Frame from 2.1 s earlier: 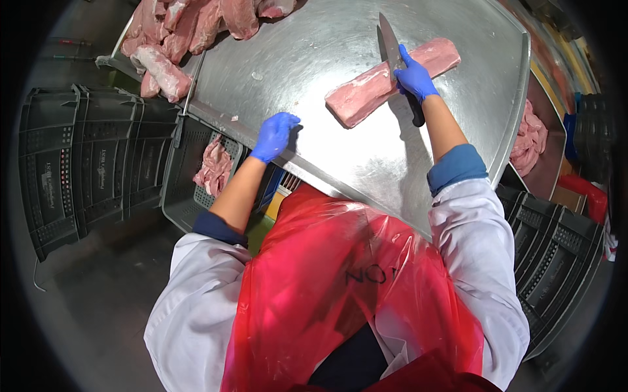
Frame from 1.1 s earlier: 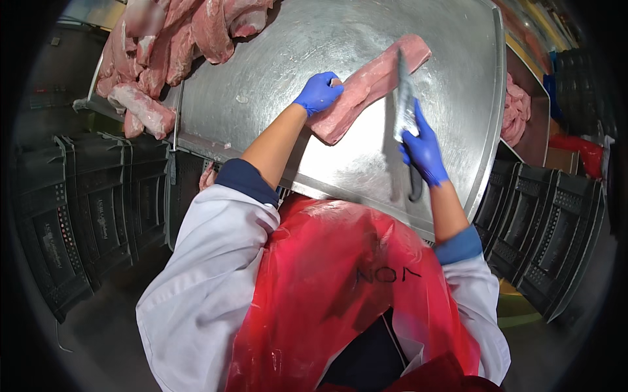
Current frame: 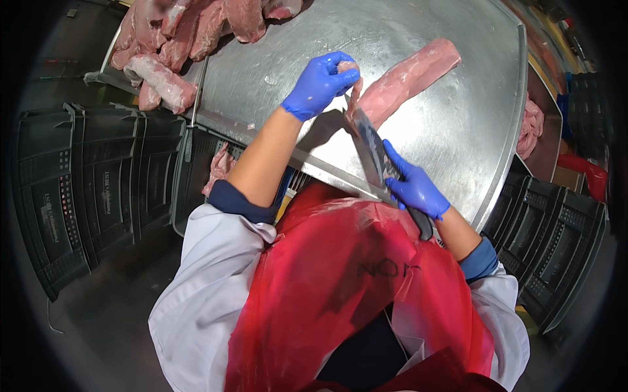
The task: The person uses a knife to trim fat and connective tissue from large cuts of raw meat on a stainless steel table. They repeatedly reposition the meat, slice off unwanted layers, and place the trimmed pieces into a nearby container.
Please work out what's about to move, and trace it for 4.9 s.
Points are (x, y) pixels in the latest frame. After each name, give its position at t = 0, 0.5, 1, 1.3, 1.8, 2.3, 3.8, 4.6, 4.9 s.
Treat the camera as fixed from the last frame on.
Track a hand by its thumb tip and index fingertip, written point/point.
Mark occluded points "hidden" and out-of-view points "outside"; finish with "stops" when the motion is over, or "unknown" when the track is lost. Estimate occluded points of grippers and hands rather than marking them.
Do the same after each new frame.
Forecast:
large black-handled knife: (386, 167) (415, 156) (465, 199) (472, 233) (475, 198) (478, 151) (443, 122) (420, 149) (414, 130)
long pork loin: (398, 85) (396, 74) (404, 61) (414, 73) (413, 110) (409, 114) (374, 105) (365, 109) (368, 107)
small meat trimming: (353, 80) (199, 178) hidden hidden hidden hidden hidden hidden hidden
left hand: (357, 75)/(357, 74) (195, 174)/(185, 169) (399, 72)/(393, 46) (411, 67)/(413, 74) (439, 126)/(446, 105) (451, 115)/(446, 105) (458, 90)/(453, 88) (465, 72)/(463, 74) (460, 63)/(460, 67)
right hand: (387, 169)/(383, 130) (418, 171)/(423, 138) (460, 209)/(481, 186) (462, 241)/(482, 229) (469, 206)/(489, 190) (469, 160)/(489, 145) (440, 129)/(448, 107) (419, 157)/(428, 128) (412, 137)/(422, 110)

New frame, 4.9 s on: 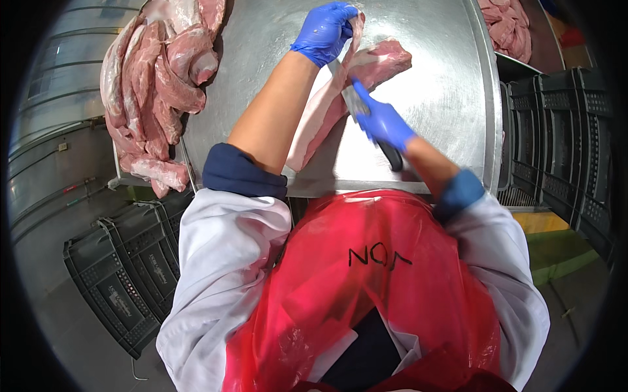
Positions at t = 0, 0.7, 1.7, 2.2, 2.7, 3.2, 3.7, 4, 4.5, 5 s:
large black-handled knife: (358, 106) (342, 123) (293, 140) (308, 188) (350, 153) (438, 145) (345, 121) (332, 125) (376, 88) (363, 108)
long pork loin: (336, 98) (348, 87) (341, 81) (343, 84) (345, 88) (345, 88) (345, 88) (345, 88) (343, 90) (344, 85)
long strip of fat: (353, 44) (313, 70) (218, 139) (250, 141) (439, 169) (594, 165) hidden hidden hidden hidden
left hand: (348, 10)/(353, 13) (286, 4)/(285, 6) (110, 87)/(117, 73) unknown
right hand: (358, 114)/(355, 80) (351, 136)/(338, 103) (297, 147)/(280, 117) (315, 189)/(295, 166) (358, 167)/(345, 127) (436, 156)/(443, 122) (360, 133)/(341, 104) (340, 131)/(320, 103) (378, 105)/(378, 85) (367, 128)/(366, 93)

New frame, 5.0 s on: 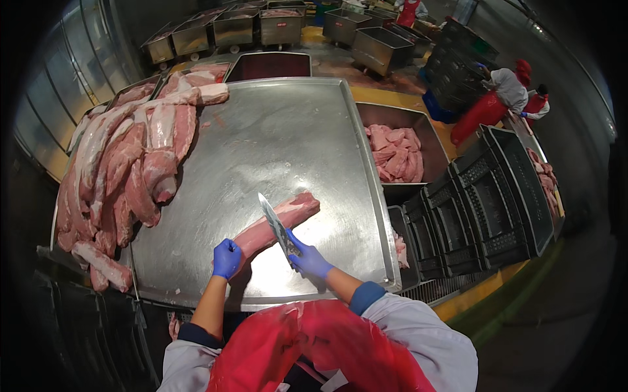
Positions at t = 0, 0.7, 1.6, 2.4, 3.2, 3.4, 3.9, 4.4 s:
large black-handled knife: (286, 243) (256, 251) (265, 292) (240, 265) (241, 262) (263, 287) (292, 225) (326, 220)
long pork loin: (271, 228) (266, 232) (261, 237) stops
left hand: (236, 247)/(234, 250) (239, 244)/(237, 246) (213, 241)/(212, 242) (164, 335)/(154, 331) (224, 263)/(222, 266) (222, 265)/(222, 269) (170, 317)/(167, 317) (254, 249)/(246, 235)
right hand: (290, 257)/(289, 232) (260, 259)/(253, 233) (271, 295)/(253, 274) (251, 273)/(234, 251) (245, 270)/(238, 244) (264, 290)/(249, 271) (295, 234)/(288, 222) (329, 230)/(323, 207)

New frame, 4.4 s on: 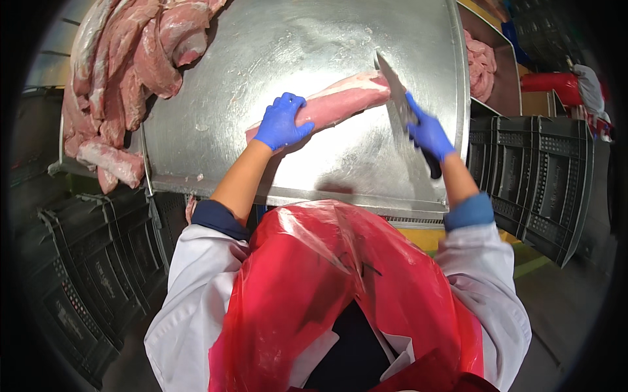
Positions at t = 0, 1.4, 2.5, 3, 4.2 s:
large black-handled knife: (408, 113) (379, 95) (348, 96) (344, 131) (315, 130)
thin strip of connective tissue: hidden hidden (347, 72) (337, 71) (307, 110)
left hand: (309, 125)/(301, 105) (347, 77)/(337, 77) (346, 64)/(347, 66) (339, 60)/(339, 61) (303, 103)/(305, 94)
right hand: (409, 126)/(407, 95) (377, 102)/(391, 77) (347, 106)/(352, 80) (343, 125)/(340, 100) (323, 141)/(311, 109)

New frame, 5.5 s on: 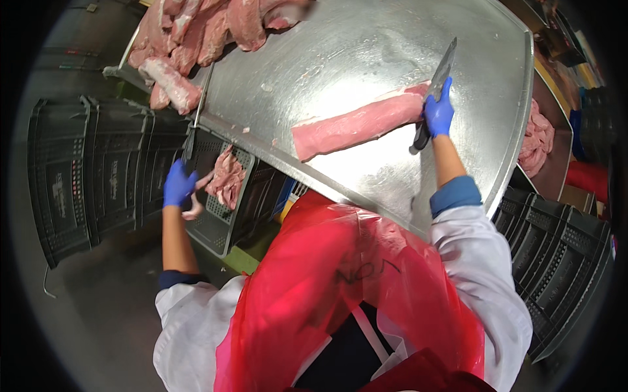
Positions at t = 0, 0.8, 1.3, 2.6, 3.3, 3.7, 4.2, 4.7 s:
large black-handled knife: (434, 95) (447, 112) (457, 130) (424, 103) (407, 110) (391, 128) (368, 170) (311, 132)
long pork loin: (362, 123) (373, 123) (380, 122) (369, 122) (369, 125) (366, 124) (368, 125) (355, 135)
thick strip of fatty meat: hidden hidden hidden (441, 93) (448, 101) (430, 92) (381, 88) (301, 84)
left hand: (195, 175)/(185, 164) (417, 92)/(414, 90) (426, 99)/(431, 96) (443, 89)/(440, 87) (463, 98)/(458, 95) (464, 78)/(459, 78) (441, 37)/(438, 40) outside
right hand: (430, 93)/(450, 77) (438, 116)/(465, 107) (452, 129)/(476, 122) (416, 113)/(422, 98) (401, 127)/(411, 106) (388, 144)/(398, 117) (368, 170)/(372, 139) (314, 144)/(306, 110)

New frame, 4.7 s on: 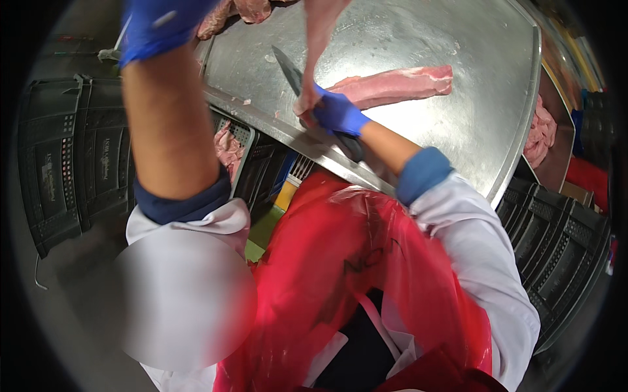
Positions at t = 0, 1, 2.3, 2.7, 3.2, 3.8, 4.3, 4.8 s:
large black-handled knife: (314, 106) (458, 122) (437, 117) (409, 112) (394, 144) (363, 92) (413, 185) (448, 171)
long pork loin: (378, 89) (391, 86) (368, 87) (368, 90) (377, 87) (365, 88) (407, 85) (401, 92)
thin slice of meat: hidden hidden (427, 62) (418, 58) (268, 104) hidden hidden hidden
right hand: (318, 118)/(308, 83) (450, 125)/(471, 115) (434, 112)/(435, 83) (411, 118)/(405, 92) (405, 149)/(384, 116) (371, 113)/(370, 81) (411, 199)/(425, 169) (439, 183)/(460, 167)

